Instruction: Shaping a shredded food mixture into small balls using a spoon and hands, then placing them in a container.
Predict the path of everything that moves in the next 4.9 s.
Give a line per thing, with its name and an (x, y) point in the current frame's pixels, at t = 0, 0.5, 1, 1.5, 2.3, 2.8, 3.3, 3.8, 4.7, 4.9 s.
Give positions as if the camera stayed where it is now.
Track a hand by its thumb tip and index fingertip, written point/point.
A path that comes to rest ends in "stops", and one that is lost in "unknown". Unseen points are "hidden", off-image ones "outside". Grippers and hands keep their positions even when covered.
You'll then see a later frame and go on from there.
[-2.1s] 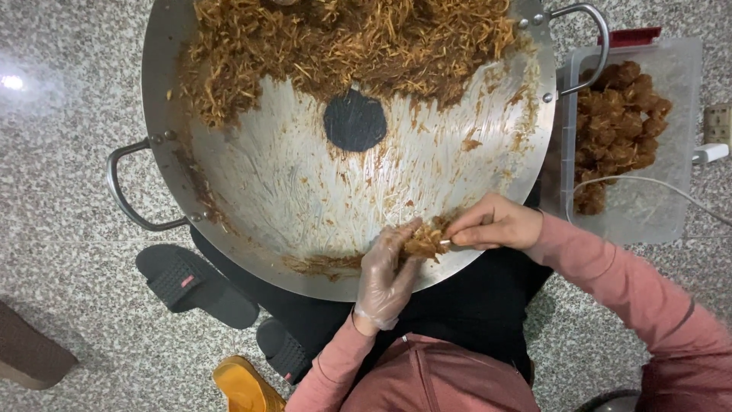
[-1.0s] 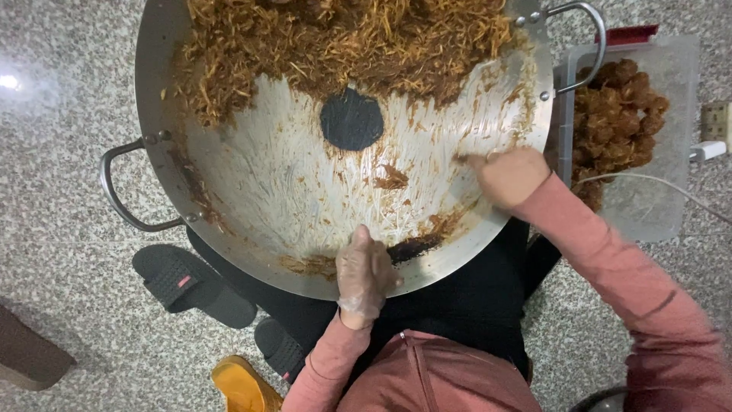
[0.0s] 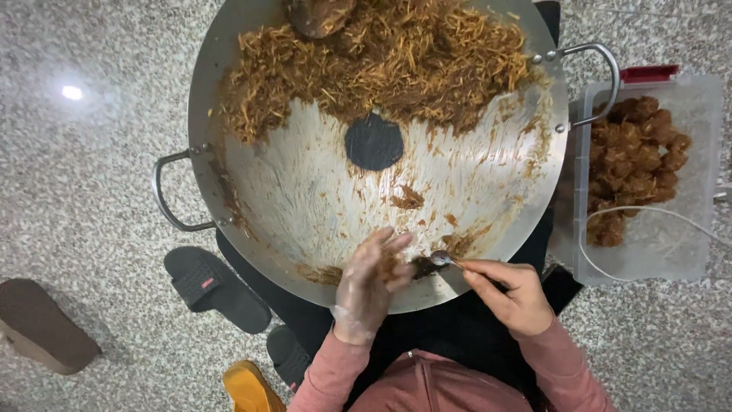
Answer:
small metal spoon: (451, 262) (450, 266) (448, 269) (448, 269) (451, 266) (452, 266) (472, 263) (497, 175) (454, 206) (439, 244)
brown shredded food ball: (387, 267) (384, 266) (382, 265) (379, 264) (382, 252) (379, 253) (491, 206) hidden hidden hidden
brown shredded food ball: hidden hidden hidden hidden hidden hidden hidden hidden (442, 206) (427, 246)
left hand: (372, 248)/(393, 238) (389, 252)/(395, 257) (374, 244)/(383, 281) (364, 245)/(391, 242) (373, 242)/(390, 227) (410, 257)/(382, 229) (516, 210)/(506, 179) (407, 229)/(402, 203) (371, 256)/(373, 241) (368, 258)/(370, 242)
right hand: (470, 281)/(461, 267) (468, 285)/(461, 269) (466, 288)/(460, 270) (465, 288)/(458, 271) (469, 286)/(463, 269) (469, 285)/(464, 267) (487, 278)/(480, 271) (509, 192)/(498, 170) (463, 218)/(459, 217) (459, 227)/(456, 224)

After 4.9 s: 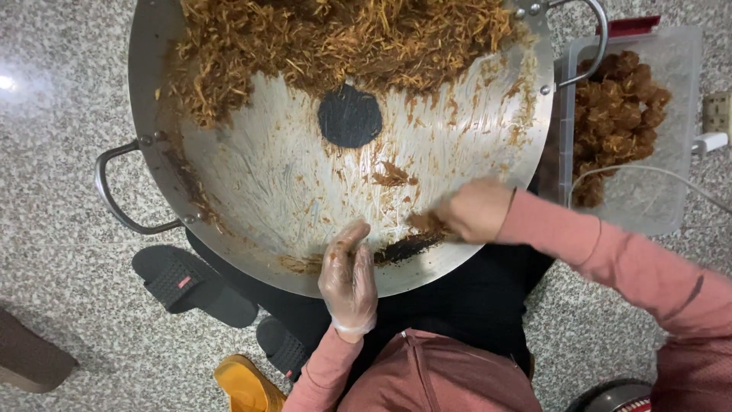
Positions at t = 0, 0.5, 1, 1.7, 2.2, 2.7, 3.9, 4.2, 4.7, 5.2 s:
small metal spoon: (432, 219) (404, 234) (414, 226) (408, 179) (413, 247) (409, 197) (373, 235) (398, 184) (405, 258) (441, 258)
brown shredded food ball: (421, 222) (394, 240) (401, 231) (396, 175) (398, 250) (330, 256) (319, 250) (317, 250) (379, 262) (378, 259)
left hand: (365, 245)/(366, 228) (359, 248)/(355, 227) (355, 252)/(349, 228) (358, 253)/(351, 230) (415, 256)/(398, 226) (334, 250)/(347, 257) (315, 248)/(327, 232) (318, 247)/(331, 233) (401, 258)/(396, 241) (356, 244)/(376, 282)
right hand: (453, 200)/(449, 197) (426, 238)/(416, 230) (432, 237)/(435, 236) (428, 191)/(422, 187) (426, 247)/(417, 253) (428, 221)/(429, 219) (392, 235)/(393, 232) (411, 207)/(409, 195) (418, 260)/(415, 273) (467, 270)/(453, 261)

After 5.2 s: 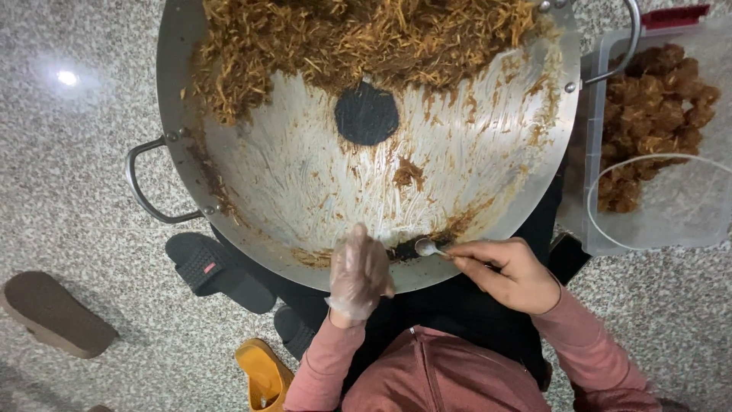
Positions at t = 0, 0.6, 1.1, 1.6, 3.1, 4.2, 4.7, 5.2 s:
small metal spoon: (436, 251) (442, 247) (421, 252) (421, 266) hidden (432, 185) (419, 174) (426, 220)
brown shredded food ball: (373, 249) (373, 246) (382, 243) (405, 255) hidden hidden hidden hidden
brown shredded food ball: hidden hidden hidden hidden hidden (423, 184) (410, 179) (415, 222)
left hand: (353, 234)/(370, 272) (351, 218)/(379, 240) (352, 230)/(391, 243) (406, 249)/(419, 224) (371, 238)/(357, 211) (356, 235)/(344, 210) (355, 237)/(341, 211) (355, 237)/(335, 210)
right hand: (461, 263)/(448, 255) (463, 262)/(454, 252) (443, 266)/(430, 256) (439, 268)/(420, 265) (455, 94)/(444, 68) (457, 204)/(443, 179) (446, 185)/(431, 168) (436, 220)/(439, 221)

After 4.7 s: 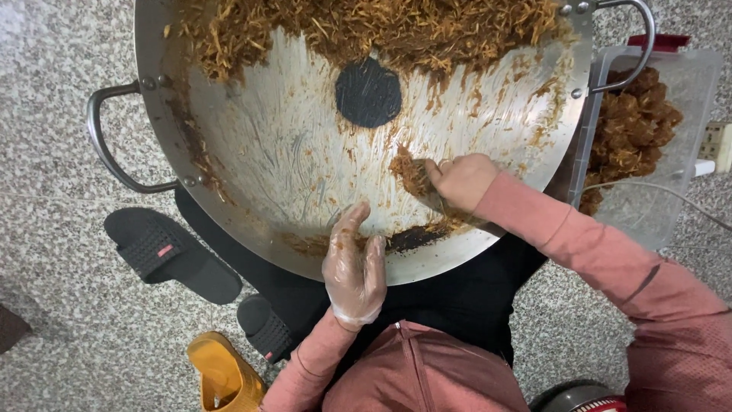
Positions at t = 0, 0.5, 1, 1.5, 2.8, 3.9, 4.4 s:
small metal spoon: (421, 171) (427, 218) (428, 238) (460, 246) (459, 247) (439, 172) (445, 162)
brown shredded food ball: (412, 175) (415, 221) hidden hidden (395, 227) hidden hidden
left hand: (378, 236)/(366, 207) (377, 236)/(363, 206) (426, 250)/(425, 227) (390, 225)/(389, 259) (392, 197)/(406, 198) (384, 175)/(380, 150) (393, 178)/(394, 161)
right hand: (448, 185)/(434, 166) (440, 219)/(439, 221) (443, 241)/(440, 250) (484, 253)/(470, 249) (481, 259)/(468, 254) (460, 188)/(453, 179) (459, 176)/(451, 168)

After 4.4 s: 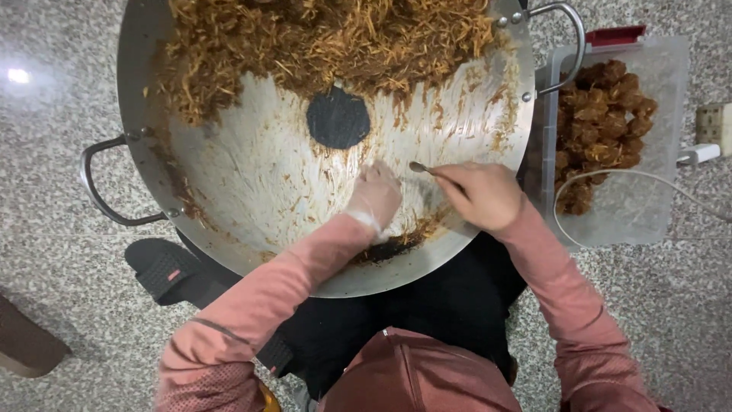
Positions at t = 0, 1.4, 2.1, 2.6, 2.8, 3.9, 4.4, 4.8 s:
small metal spoon: (427, 169) (390, 237) (424, 249) (417, 123) (416, 143) (416, 257) (403, 264) (397, 247)
brown shredded food ball: hidden (361, 245) (351, 253) (344, 259) hidden hidden (373, 249) (380, 251)
left hand: (385, 188)/(386, 172) (353, 224)/(369, 214) (325, 231)/(345, 273) (329, 227)/(357, 257) (328, 231)/(344, 276) (341, 232)/(361, 279) (360, 235)/(374, 222) (375, 240)/(385, 227)
right hand: (440, 182)/(434, 174) (409, 244)/(398, 237) (447, 264)/(433, 253) (439, 145)/(429, 132) (429, 117)/(417, 97) (438, 275)/(424, 263) (423, 278)/(413, 268) (415, 269)/(407, 253)

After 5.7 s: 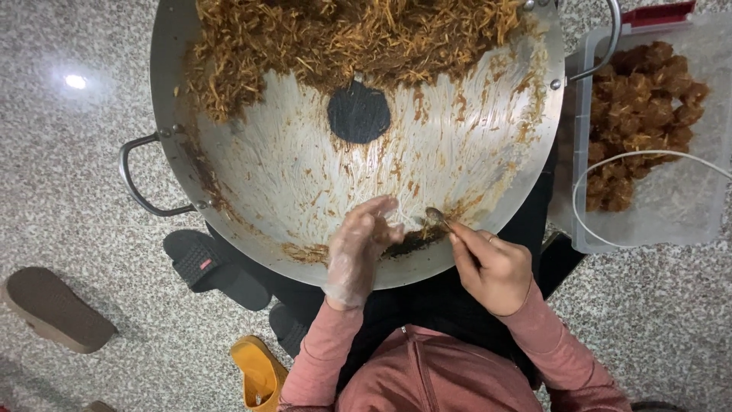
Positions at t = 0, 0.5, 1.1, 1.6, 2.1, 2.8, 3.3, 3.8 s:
small metal spoon: (441, 221) (443, 223) (450, 217) hidden hidden (439, 180) (457, 104) (410, 239)
brown shredded food ball: (379, 232) (384, 235) (390, 239) (676, 116) hidden hidden hidden hidden
brown shredded food ball: hidden hidden hidden hidden hidden (425, 183) (449, 101) (390, 236)
left hand: (364, 218)/(381, 203) (341, 213)/(364, 259) (390, 226)/(398, 204) (638, 181)/(620, 99) (364, 229)/(365, 211) (356, 228)/(358, 207) (356, 228)/(358, 210) (404, 244)/(393, 214)
right hand: (456, 236)/(451, 226) (457, 237)/(452, 228) (460, 232)/(456, 221) (468, 212)/(478, 228) (478, 73)/(471, 49) (457, 179)/(457, 177) (479, 127)/(473, 104) (425, 244)/(411, 248)

